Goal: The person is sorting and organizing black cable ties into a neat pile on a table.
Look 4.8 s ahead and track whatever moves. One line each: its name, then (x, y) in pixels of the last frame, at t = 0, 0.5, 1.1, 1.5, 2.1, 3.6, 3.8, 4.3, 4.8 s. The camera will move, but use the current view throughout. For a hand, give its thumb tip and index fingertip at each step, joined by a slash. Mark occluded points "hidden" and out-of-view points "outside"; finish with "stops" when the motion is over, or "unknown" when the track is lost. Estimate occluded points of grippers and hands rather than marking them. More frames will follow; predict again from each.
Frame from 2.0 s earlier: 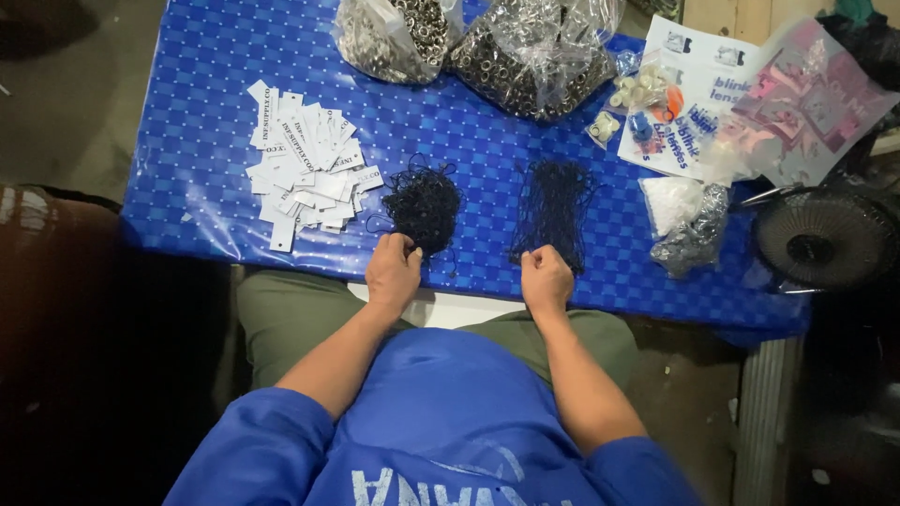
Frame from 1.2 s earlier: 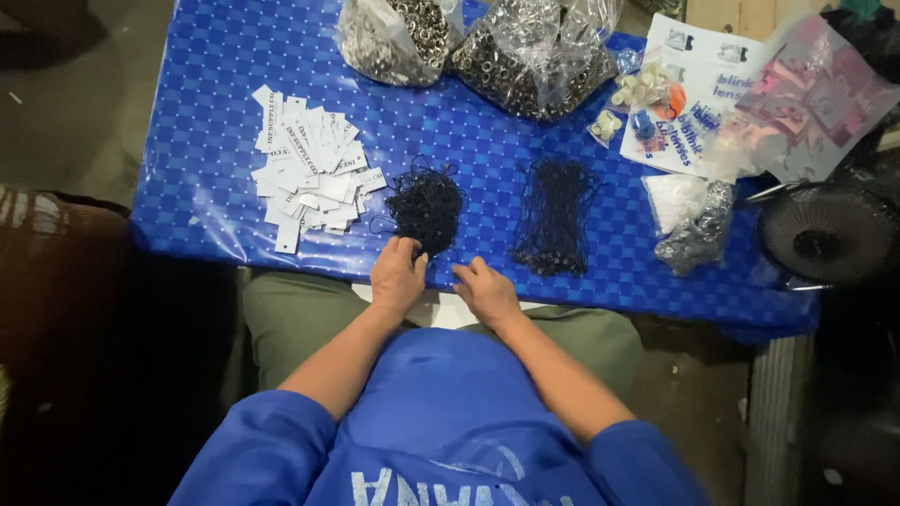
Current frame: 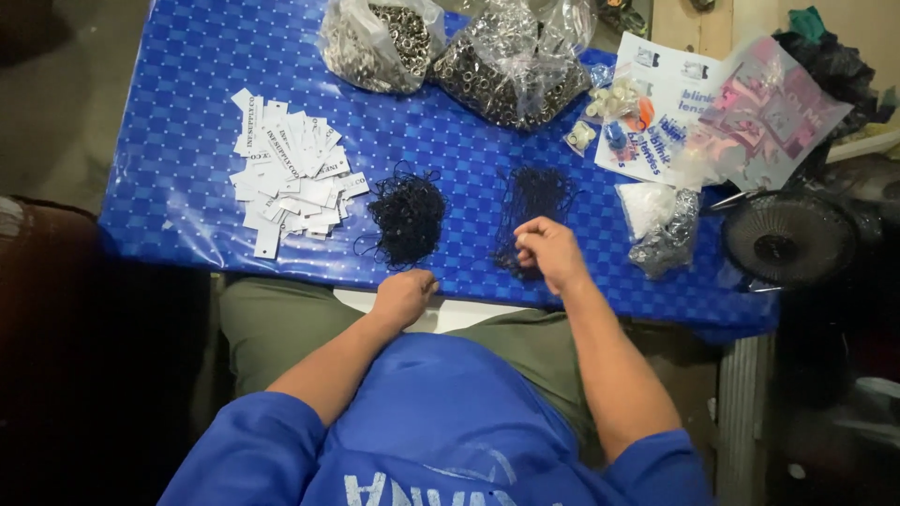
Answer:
single black cable tie: (512, 245) (504, 228) (561, 172) (522, 234) hidden hidden hidden hidden hidden
single black cable tie: hidden hidden hidden hidden hidden (465, 277) (501, 264) (541, 188) (520, 243)
left hand: (432, 289)/(430, 288) (435, 289)/(433, 290) (433, 282)/(436, 261) (429, 280)/(430, 260) (409, 261)/(399, 241) (429, 276)/(424, 278) (427, 273)/(420, 277) (425, 280)/(419, 276) (423, 281)/(417, 275)
right hand: (522, 240)/(516, 234) (517, 225)/(509, 220) (568, 164)/(571, 160) (524, 245)/(528, 242) (494, 267)/(498, 262) (477, 276)/(474, 273) (507, 264)/(505, 259) (545, 176)/(546, 173) (521, 248)/(526, 244)

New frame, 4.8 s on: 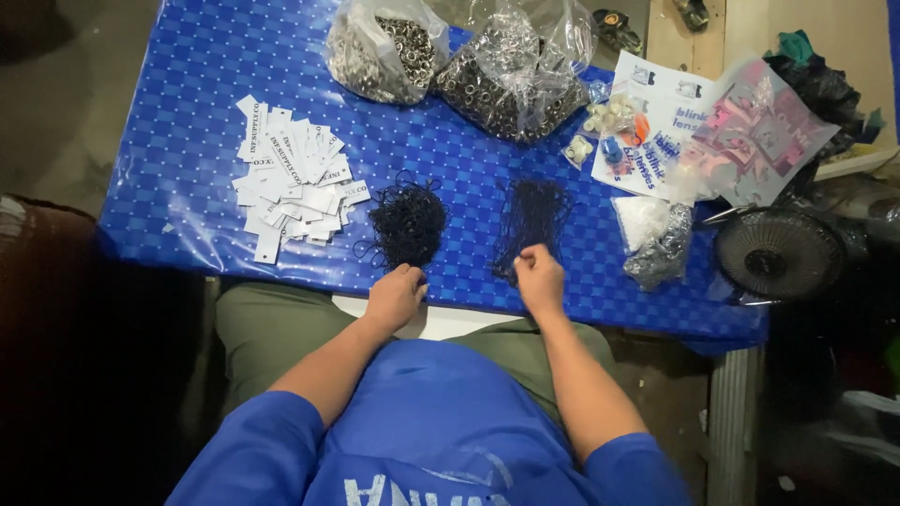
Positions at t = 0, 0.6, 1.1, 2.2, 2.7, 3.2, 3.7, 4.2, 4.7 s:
single black cable tie: hidden hidden hidden (463, 239) (458, 245) (456, 254) (451, 261) (454, 254) (551, 223)
left hand: (423, 289)/(417, 283) (415, 267)/(414, 251) (412, 252)/(409, 242) (410, 251)/(406, 234) (456, 261)/(454, 232) (445, 253)/(450, 256) (439, 251)/(450, 256) (454, 271)/(451, 244) (451, 291)/(454, 286)
right hand: (519, 259)/(525, 255) (501, 281)/(504, 278) (479, 290)/(480, 287) (469, 241)/(474, 243) (468, 250)/(470, 248) (469, 254)/(468, 244) (456, 268)/(454, 269) (461, 259)/(460, 255) (556, 217)/(554, 217)

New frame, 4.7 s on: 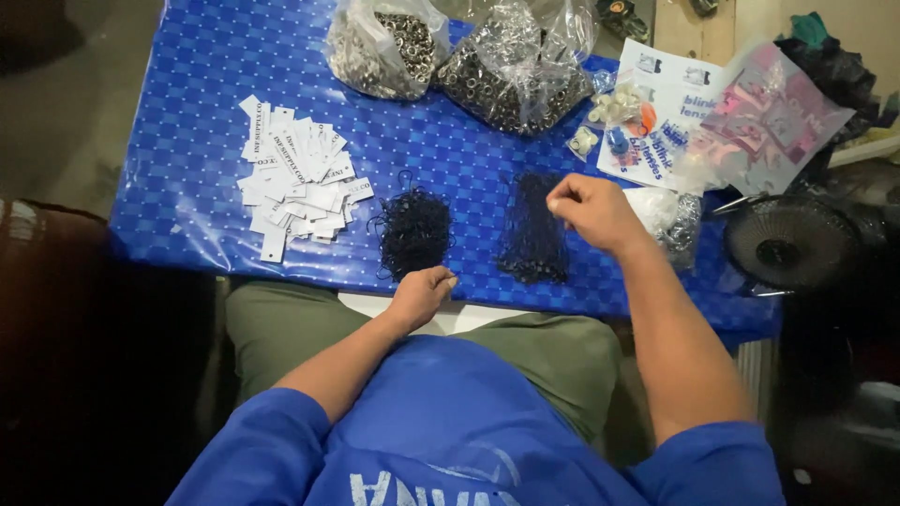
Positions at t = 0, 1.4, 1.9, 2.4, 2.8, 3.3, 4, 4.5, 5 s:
left hand: (451, 283)/(454, 278) (411, 270)/(401, 241) (420, 238)/(429, 245) (432, 238)/(438, 250) (425, 238)/(433, 245) (416, 246)/(419, 251) (451, 260)/(455, 249) stops
right hand: (553, 205)/(552, 205) (475, 274)/(478, 268) (455, 279)/(457, 268) (445, 251)/(450, 246) (465, 251)/(468, 250) (471, 241)/(469, 249) (459, 254)/(455, 249) (464, 250)/(460, 237) (461, 250)/(460, 248)

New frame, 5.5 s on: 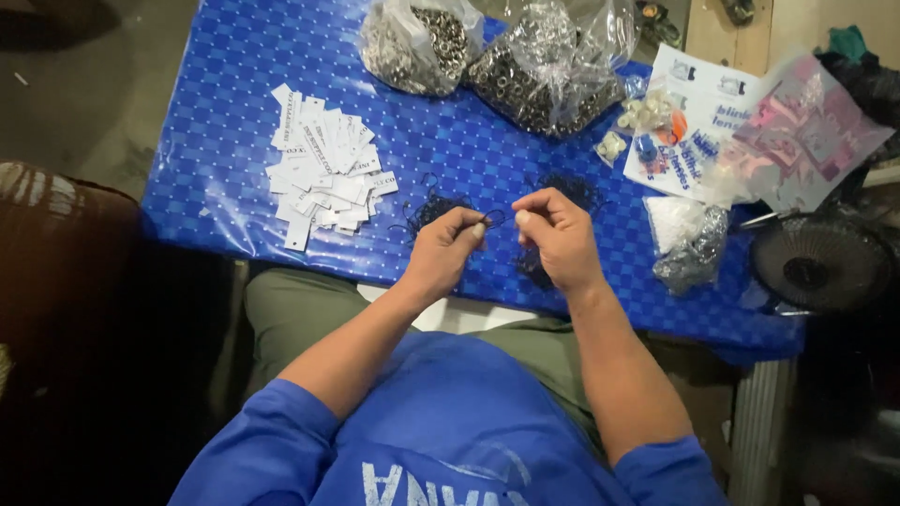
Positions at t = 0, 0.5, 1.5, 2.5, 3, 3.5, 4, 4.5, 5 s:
tangled bunch of black cable ties: (439, 219) (439, 219) (439, 219) (439, 219) (439, 219) (463, 234) (457, 235) (454, 227) (465, 223)
single black cable tie: (498, 216) (483, 250) (541, 287) (572, 237) hidden hidden hidden hidden hidden
left hand: (479, 229)/(488, 225) (472, 258)/(470, 228) (467, 240)/(461, 245) (448, 257)/(446, 232) (445, 253)/(444, 221) (457, 226)/(456, 223) (438, 224)/(444, 217) (440, 216)/(444, 208) (451, 210)/(454, 203)
right hand: (518, 215)/(512, 206) (492, 254)/(490, 245) (543, 297)/(547, 287) (575, 240)/(581, 237) (554, 266)/(566, 265) (506, 264)/(508, 258) (492, 251)/(489, 247) (471, 276)/(473, 269) (484, 270)/(493, 257)

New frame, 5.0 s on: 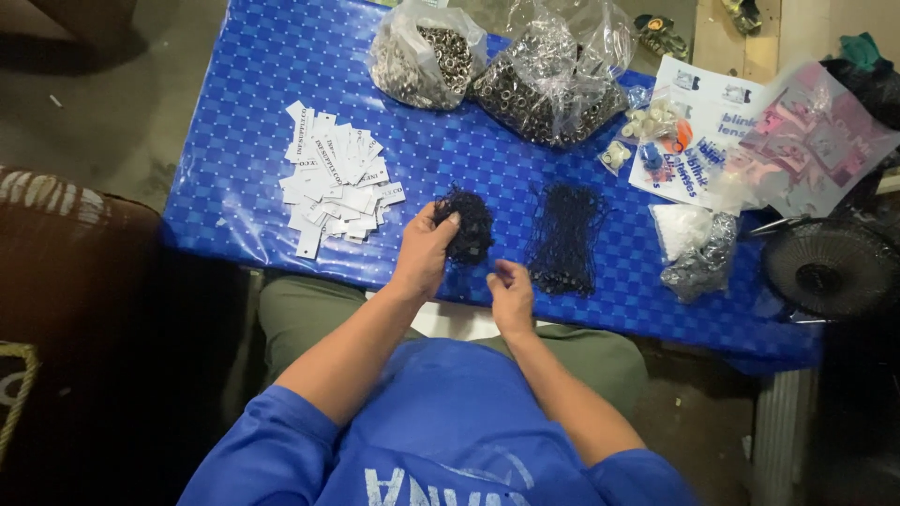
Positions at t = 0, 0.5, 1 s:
left hand: (455, 215)/(457, 208) (460, 218)/(449, 202) (453, 264)/(464, 222)
right hand: (490, 276)/(498, 263) (474, 267)/(481, 262) (478, 289)/(480, 270)

